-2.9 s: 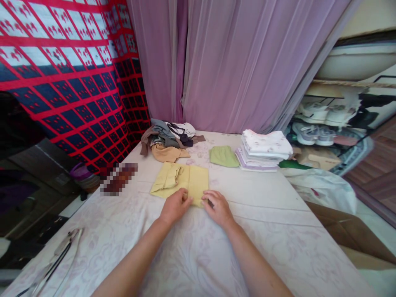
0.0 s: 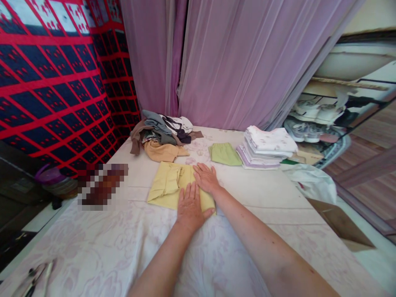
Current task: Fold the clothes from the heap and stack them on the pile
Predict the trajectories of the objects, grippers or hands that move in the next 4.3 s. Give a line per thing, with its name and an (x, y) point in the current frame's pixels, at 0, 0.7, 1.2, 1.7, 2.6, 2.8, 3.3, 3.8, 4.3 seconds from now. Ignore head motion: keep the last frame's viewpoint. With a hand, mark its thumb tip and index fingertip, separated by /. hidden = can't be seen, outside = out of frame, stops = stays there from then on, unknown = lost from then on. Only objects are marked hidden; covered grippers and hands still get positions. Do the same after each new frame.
yellow garment: (182, 183) (182, 183) (183, 187) (182, 185) (199, 180) (200, 181) (199, 182) (199, 184) (208, 188)
left hand: (213, 208)/(197, 186) (201, 202)/(198, 187) (161, 179)/(154, 175) (164, 183)/(157, 182) (209, 203)/(207, 183) (205, 206)/(212, 187) (201, 205)/(212, 192) (211, 213)/(213, 195) (187, 190)/(194, 191)
right hand: (196, 173)/(194, 167) (203, 192)/(202, 181) (199, 196)/(199, 183) (190, 200)/(191, 185) (215, 177)/(204, 176) (212, 171)/(206, 171) (208, 171)/(207, 166) (206, 173)/(206, 171) (229, 185)/(227, 175)

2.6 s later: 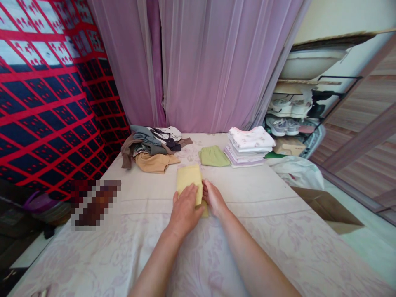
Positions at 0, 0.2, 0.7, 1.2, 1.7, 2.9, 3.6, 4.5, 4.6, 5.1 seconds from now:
yellow garment: (191, 185) (192, 185) (192, 187) (192, 189) (201, 191) (198, 194) stops
left hand: (200, 206)/(198, 187) (197, 209)/(203, 190) (194, 209)/(204, 195) (205, 216)/(205, 197) (179, 196)/(186, 196) (181, 198)/(181, 188) (184, 207)/(181, 211) (181, 211)/(184, 206) (183, 210)/(186, 205) (186, 207)/(183, 213)
right hand: (204, 180)/(195, 180) (201, 175)/(196, 175) (199, 175)/(198, 170) (197, 178)/(198, 175) (219, 186)/(217, 176) (211, 188)/(208, 179) stops

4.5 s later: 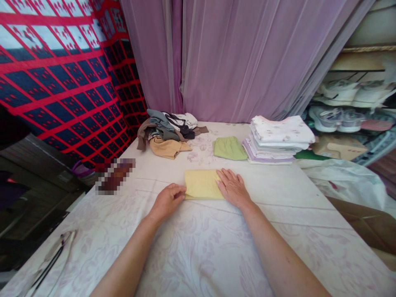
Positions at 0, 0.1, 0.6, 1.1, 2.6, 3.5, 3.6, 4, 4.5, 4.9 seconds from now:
yellow garment: (205, 184) (205, 183) (205, 184) (204, 183) (206, 183) (208, 183) (208, 181) (208, 181) (198, 163) (267, 99)
left hand: (183, 196)/(187, 192) (185, 195)/(190, 191) (189, 193)/(185, 198) (186, 191)/(182, 197) (198, 181)/(189, 171) (190, 180)/(188, 181) (191, 178)/(189, 179) (200, 174)/(200, 177) (191, 160)/(190, 155) (257, 98)/(250, 93)

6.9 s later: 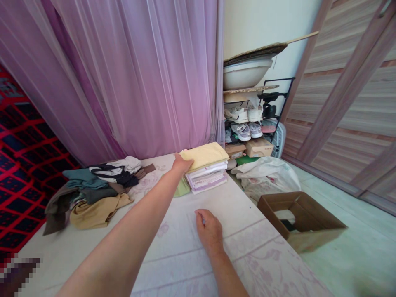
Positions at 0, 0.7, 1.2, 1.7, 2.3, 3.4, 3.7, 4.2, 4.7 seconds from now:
left hand: (195, 161)/(182, 151) (214, 170)/(215, 159) (200, 172)/(201, 154) (142, 261)/(147, 242) (133, 280)/(138, 258) (92, 265)/(109, 258) (85, 263)/(102, 256) (75, 263)/(80, 255) (70, 264)/(77, 250)
right hand: (200, 214)/(195, 213) (200, 215)/(194, 214) (200, 214)/(195, 213) (199, 215)/(195, 214) (188, 244)/(188, 229) (179, 167)/(179, 161) (160, 224)/(156, 214) (156, 245)/(152, 242) (159, 241)/(157, 236)

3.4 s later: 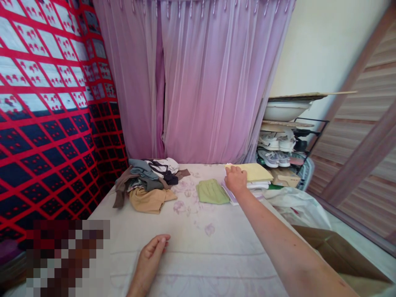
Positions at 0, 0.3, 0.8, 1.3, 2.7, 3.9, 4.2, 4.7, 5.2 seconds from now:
white T-shirt with navy sleeves: (165, 169) (165, 169) (165, 169) (165, 169) (165, 169) (166, 170) (173, 176) (186, 240) (188, 243)
left hand: (167, 238)/(170, 238) (161, 235)/(165, 235) (145, 234)/(148, 228) (140, 234)/(145, 224) (161, 207)/(162, 207) (160, 171)/(159, 171) (174, 182)/(175, 182) (162, 236)/(160, 225) (163, 239)/(165, 238)
right hand: (228, 176)/(226, 170) (207, 221)/(202, 212) (206, 239)/(199, 236) (212, 235)/(205, 232) (219, 216)/(215, 215) (216, 217)/(211, 216) (217, 217)/(212, 215) (214, 219)/(210, 217) (204, 216)/(202, 214)

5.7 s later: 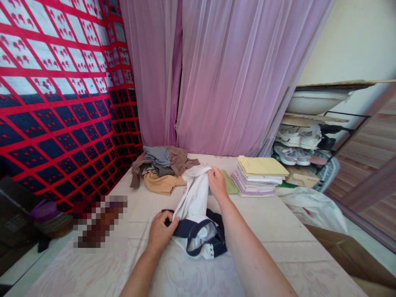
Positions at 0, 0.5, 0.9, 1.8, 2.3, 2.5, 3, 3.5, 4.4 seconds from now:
white T-shirt with navy sleeves: (197, 210) (186, 200) (196, 189) (192, 213) (199, 212) (199, 209) (210, 168) (200, 192) (203, 198)
left hand: (178, 218)/(174, 222) (152, 177)/(151, 175) (159, 130)/(160, 122) (150, 201)/(146, 201) (165, 210)/(160, 199) (168, 212)/(168, 203) (174, 138)/(176, 133) (170, 204)/(167, 197) (167, 196)/(167, 195)
right hand: (209, 171)/(204, 172) (228, 168)/(222, 169) (227, 178)/(219, 176) (229, 214)/(230, 214) (226, 207)/(226, 205) (212, 246)/(208, 243) (247, 147)/(240, 142) (244, 209)/(233, 205) (241, 211)/(235, 206)

